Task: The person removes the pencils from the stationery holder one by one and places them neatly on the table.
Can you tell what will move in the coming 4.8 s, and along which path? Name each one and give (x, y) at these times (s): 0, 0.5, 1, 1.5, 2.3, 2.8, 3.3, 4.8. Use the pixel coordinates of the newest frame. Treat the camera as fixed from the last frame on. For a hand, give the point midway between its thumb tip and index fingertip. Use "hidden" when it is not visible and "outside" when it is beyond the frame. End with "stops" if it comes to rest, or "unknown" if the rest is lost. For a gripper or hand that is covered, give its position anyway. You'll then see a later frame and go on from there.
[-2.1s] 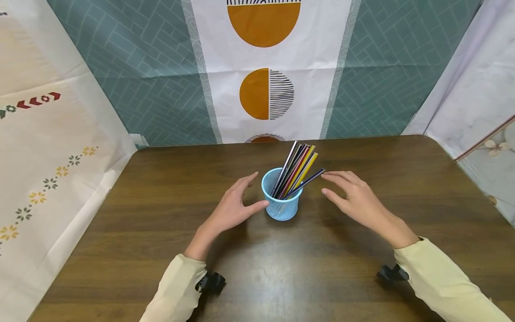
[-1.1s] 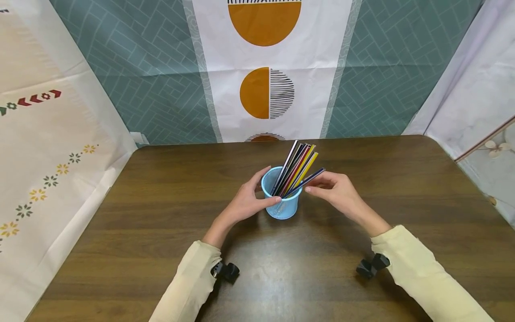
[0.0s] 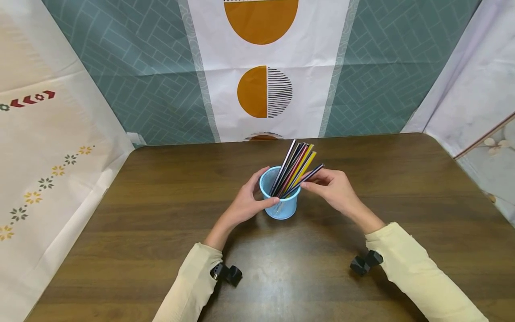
dark blue pencil: (303, 182) (305, 178) (305, 174) (306, 167) (314, 151) (317, 152) (322, 160) (313, 194)
right hand: (300, 183) (303, 178) (304, 173) (303, 165) (314, 144) (314, 142) (318, 144) (308, 176)

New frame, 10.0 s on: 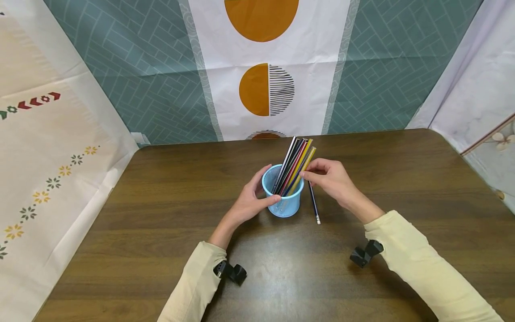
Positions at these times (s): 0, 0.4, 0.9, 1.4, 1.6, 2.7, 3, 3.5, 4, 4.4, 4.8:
yellow pencil: (302, 174) (302, 172) (304, 170) (305, 168) (304, 165) (304, 152) (308, 146) (310, 147) (315, 154) (319, 158) (321, 163)
right hand: (301, 174) (302, 173) (304, 171) (304, 169) (304, 166) (303, 145) (307, 139) (308, 139) (312, 142) (315, 144) (316, 148)

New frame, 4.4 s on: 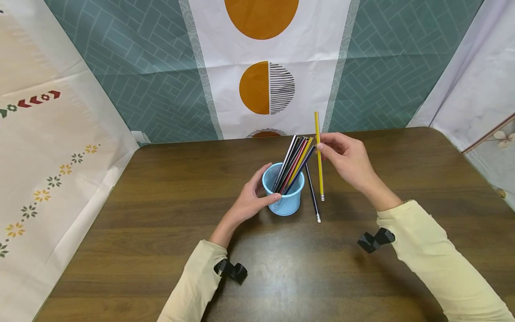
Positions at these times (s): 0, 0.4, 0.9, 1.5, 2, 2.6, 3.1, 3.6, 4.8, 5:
yellow pencil: (319, 157) (322, 162) (320, 172) (322, 181) (322, 187) (321, 190) stops
right hand: (316, 143) (317, 146) (316, 155) (316, 161) (316, 167) (315, 173) (316, 173) (315, 172) (314, 169) (311, 170)

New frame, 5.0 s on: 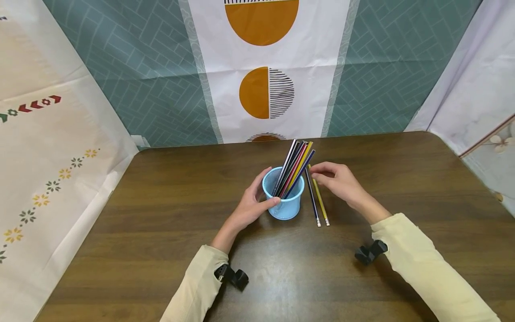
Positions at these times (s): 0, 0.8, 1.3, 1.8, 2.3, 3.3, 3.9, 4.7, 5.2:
dark blue pencil: (300, 174) (300, 174) (300, 173) (301, 174) (304, 170) (308, 165) (315, 157) (319, 149) (321, 148)
right hand: (310, 173) (301, 171) (299, 172) (300, 171) (303, 168) (309, 159) (315, 151) (319, 139) (322, 133)

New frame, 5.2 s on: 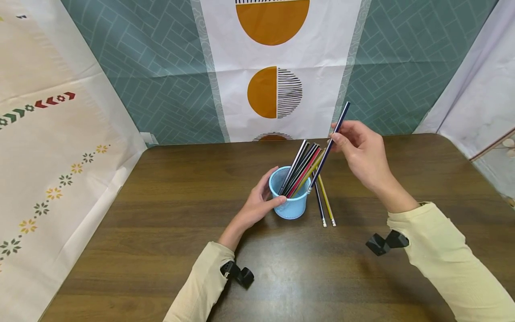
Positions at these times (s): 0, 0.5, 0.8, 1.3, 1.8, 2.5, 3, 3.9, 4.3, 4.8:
dark blue pencil: (329, 148) (331, 153) (332, 160) (334, 166) (337, 174) (336, 183) (336, 190) (333, 194) stops
right hand: (330, 133) (328, 136) (328, 141) (330, 147) (332, 153) (329, 163) (329, 169) (326, 175) stops

